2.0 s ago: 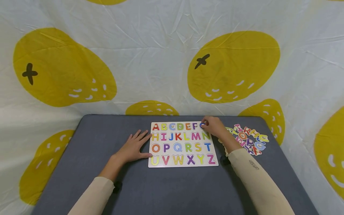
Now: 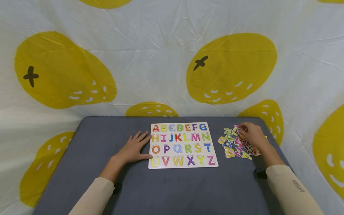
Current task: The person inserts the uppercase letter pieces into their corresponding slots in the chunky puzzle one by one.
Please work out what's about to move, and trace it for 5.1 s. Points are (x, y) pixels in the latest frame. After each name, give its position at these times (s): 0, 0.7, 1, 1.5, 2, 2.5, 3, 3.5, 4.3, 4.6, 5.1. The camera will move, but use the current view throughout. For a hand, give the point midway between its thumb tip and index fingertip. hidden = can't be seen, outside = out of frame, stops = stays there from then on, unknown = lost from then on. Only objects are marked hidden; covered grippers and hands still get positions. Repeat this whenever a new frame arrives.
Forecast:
yellow letter H piece: (253, 134) (253, 133) (253, 131) (239, 127) (214, 128) (183, 134) (160, 137) (154, 137) stops
right hand: (242, 130) (259, 135) (260, 133) (245, 129) (219, 129) (187, 135) (163, 137) (158, 138) (174, 132) (190, 131) (218, 134)

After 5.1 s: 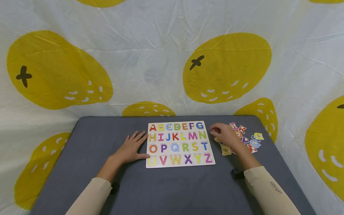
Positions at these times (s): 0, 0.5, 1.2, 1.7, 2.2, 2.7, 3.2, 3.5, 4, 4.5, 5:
pink letter I piece: (233, 126) (233, 126) (233, 126) (233, 126) (234, 124) (222, 125) (200, 130) (182, 133) (162, 137) stops
right hand: (214, 132) (235, 134) (245, 131) (238, 126) (239, 124) (227, 126) (202, 131) (185, 134) (166, 137) stops

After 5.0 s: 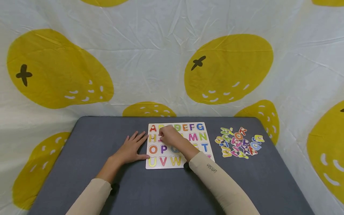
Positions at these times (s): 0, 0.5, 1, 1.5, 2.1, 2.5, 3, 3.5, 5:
blue letter J piece: (254, 140) (254, 140) (254, 140) (254, 140) (254, 140) (254, 140) (253, 139) (238, 134) (177, 137)
right hand: (164, 139) (173, 131) (204, 131) (236, 134) (261, 140) (262, 142) (259, 140) (244, 135) (181, 137)

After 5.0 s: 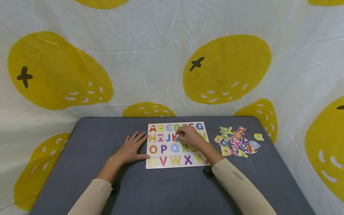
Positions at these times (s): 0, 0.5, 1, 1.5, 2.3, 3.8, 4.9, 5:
blue letter J piece: (177, 137) (169, 138) stops
red letter K piece: (241, 130) (241, 130) (241, 130) (241, 130) hidden (229, 129) (181, 136) (178, 137)
right hand: (180, 136) (171, 137) (171, 138) (190, 132) (241, 125) (232, 129) (183, 136) (181, 137)

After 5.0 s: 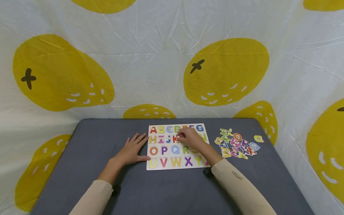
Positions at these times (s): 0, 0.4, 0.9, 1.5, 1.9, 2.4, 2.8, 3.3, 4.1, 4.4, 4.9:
yellow-green letter L piece: (230, 131) (230, 131) (230, 131) (230, 131) (230, 131) (230, 131) (231, 130) (225, 128) (193, 135) (185, 138) (183, 138)
right hand: (181, 138) (177, 139) (178, 137) (206, 130) (229, 129) (234, 132) (234, 131) (228, 130) (196, 137) (188, 139) (185, 139)

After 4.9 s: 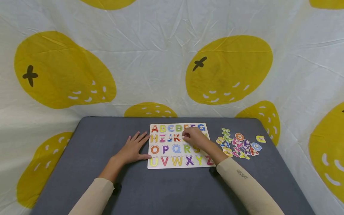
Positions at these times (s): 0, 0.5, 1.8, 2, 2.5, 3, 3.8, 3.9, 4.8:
pink letter M piece: (237, 142) (237, 142) (237, 142) (237, 142) (237, 141) (226, 138) (200, 137) (196, 137) (194, 137)
right hand: (186, 138) (190, 135) (241, 140) (241, 143) (241, 143) (230, 139) (204, 138) (202, 138) (199, 137)

